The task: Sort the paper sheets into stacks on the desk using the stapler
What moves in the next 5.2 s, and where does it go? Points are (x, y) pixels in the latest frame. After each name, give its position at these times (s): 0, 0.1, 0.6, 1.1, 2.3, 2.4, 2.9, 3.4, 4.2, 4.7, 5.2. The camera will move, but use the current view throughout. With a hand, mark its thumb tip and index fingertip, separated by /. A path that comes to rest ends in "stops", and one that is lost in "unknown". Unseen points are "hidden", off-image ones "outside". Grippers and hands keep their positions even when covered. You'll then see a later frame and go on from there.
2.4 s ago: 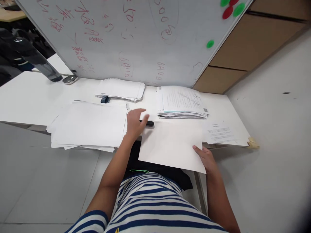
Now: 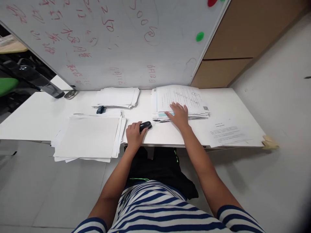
black stapler: (143, 127) (143, 126) (143, 127) (142, 127) (143, 127) (142, 127) (132, 131) (132, 131) (132, 131) (132, 131) (137, 130)
white paper set with blank back: (181, 99) (181, 99) (182, 100) (181, 101) (181, 99) (181, 98) (177, 106) (179, 118) (175, 110) (190, 128) (194, 141)
left hand: (146, 128)/(142, 122) (146, 127)/(142, 122) (147, 128)/(142, 122) (147, 128)/(142, 122) (147, 129)/(142, 122) (146, 128)/(142, 122) (138, 131)/(134, 120) (141, 131)/(142, 133) (146, 130)/(145, 126) (168, 143)/(168, 139) (141, 131)/(139, 125)
right hand: (167, 111)/(170, 105) (168, 111)/(170, 106) (172, 110)/(172, 103) (174, 113)/(170, 110) (175, 112)/(173, 108) (175, 110)/(173, 107) (221, 105)/(216, 101) (196, 122)/(199, 115) (184, 129)/(193, 121) (185, 154)/(189, 147) (206, 159)/(206, 155)

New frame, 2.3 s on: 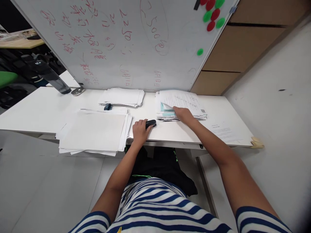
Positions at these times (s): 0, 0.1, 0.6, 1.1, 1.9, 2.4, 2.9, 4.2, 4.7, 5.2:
white paper set with blank back: (181, 102) (182, 101) (181, 105) (182, 116) (178, 110) (190, 127) (192, 139) (187, 151) (189, 148) (175, 150)
left hand: (152, 126)/(147, 120) (151, 125)/(147, 120) (149, 123)/(144, 114) (151, 124)/(150, 126) (154, 124)/(152, 121) (172, 137)/(172, 134) (146, 127)/(144, 122) (147, 129)/(146, 124) stops
right hand: (178, 112)/(175, 109) (177, 110)/(175, 108) (220, 100)/(216, 98) (199, 116)/(201, 112) (188, 124)/(195, 118) (187, 148)/(190, 143) (205, 153)/(205, 151) (203, 157)/(202, 156) (206, 157)/(205, 155) (193, 156)/(191, 154)

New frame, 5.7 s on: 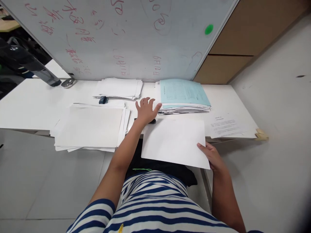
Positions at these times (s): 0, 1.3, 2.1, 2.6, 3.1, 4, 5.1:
black stapler: (146, 121) (144, 117) (145, 115) (145, 115) (148, 114) (144, 119) (144, 119)
white paper set with blank back: (175, 142) (211, 130) (111, 121) (95, 127) stops
printed paper set with blue cover: (184, 93) (184, 93) (184, 93) (184, 93) (185, 91) (191, 91) (199, 93)
left hand: (159, 105)/(155, 102) (148, 116)/(145, 114) (105, 134)/(104, 141) (96, 137)/(77, 137) (148, 118)/(143, 111) (156, 116)/(145, 98) (158, 110)/(158, 111)
right hand: (197, 144)/(195, 141) (239, 138)/(242, 135) (180, 125)/(176, 119) (169, 102)/(172, 95) (175, 101)/(172, 97) (223, 104)/(214, 105) (196, 116)/(192, 114)

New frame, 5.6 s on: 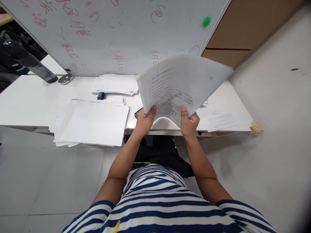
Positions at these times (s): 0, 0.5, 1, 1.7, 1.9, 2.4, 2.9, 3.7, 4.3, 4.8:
black stapler: (139, 113) (139, 113) (139, 113) (146, 110) (146, 111) (147, 112) (148, 113) (146, 113) stops
printed paper set with blue cover: (179, 89) (176, 95) (170, 94) (184, 126) (181, 130) (180, 132) (173, 132) (173, 133) (189, 133) (180, 105)
left hand: (156, 108)/(157, 110) (154, 110)/(156, 109) (160, 109)/(161, 106) (151, 111)/(147, 108) (151, 113)/(148, 109) (151, 114)/(149, 110) (156, 100)/(152, 108) (158, 104)/(155, 111) (152, 115)/(148, 112) (152, 115)/(149, 112)
right hand: (182, 110)/(181, 105) (178, 113)/(177, 111) (174, 126)/(173, 121) (205, 140)/(204, 138) (204, 142)/(203, 140) (203, 141)/(201, 138) (198, 138)/(195, 136) (196, 138)/(194, 136) (217, 137)/(216, 134) (200, 129)/(198, 123)

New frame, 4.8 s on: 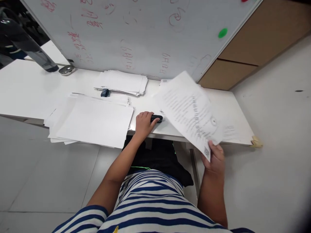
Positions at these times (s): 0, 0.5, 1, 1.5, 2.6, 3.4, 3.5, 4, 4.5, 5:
black stapler: (153, 119) (153, 119) (153, 119) (153, 119) (153, 118) (144, 117) stops
printed paper set with blue cover: (189, 112) (103, 125) (97, 121) stops
white paper set with printed table: (166, 84) (166, 84) (166, 84) (166, 84) (187, 95) (209, 92) (214, 93) (201, 103) (181, 98) (185, 104)
left hand: (157, 119)/(154, 114) (157, 119)/(154, 114) (158, 118)/(154, 114) (157, 118)/(154, 114) (157, 118)/(154, 113) (160, 120)/(150, 106) (161, 117)/(149, 103) (157, 114)/(151, 121) (163, 115)/(157, 113) (162, 118)/(159, 114)
right hand: (209, 139)/(205, 132) (126, 134)/(126, 137) (119, 139)/(126, 120) (171, 103)/(176, 94) (180, 101)/(177, 101) (236, 109)/(224, 122) (243, 111)/(228, 123) (225, 112)/(220, 108) (187, 118)/(186, 114) (184, 121)/(183, 119)

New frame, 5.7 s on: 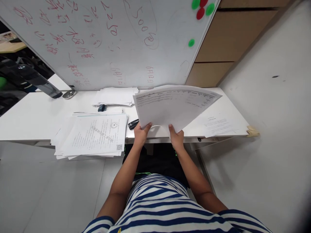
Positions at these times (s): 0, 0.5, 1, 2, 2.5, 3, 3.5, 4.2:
white paper set with printed table: (169, 111) (155, 100) (181, 119) (176, 141) (175, 141) (169, 143) stops
left hand: (151, 124)/(149, 122) (155, 124)/(151, 120) (150, 124)/(149, 120) (142, 127)/(142, 122) (142, 128)/(143, 123) (142, 121)/(142, 119) (148, 112)/(146, 112) (151, 113)/(148, 113)
right hand: (170, 125)/(170, 124) (178, 127)/(182, 124) (195, 132)/(196, 131) (199, 144)/(198, 142) (197, 143)/(196, 140) (192, 143)/(190, 141) (192, 142)/(191, 140) (190, 137)/(189, 135)

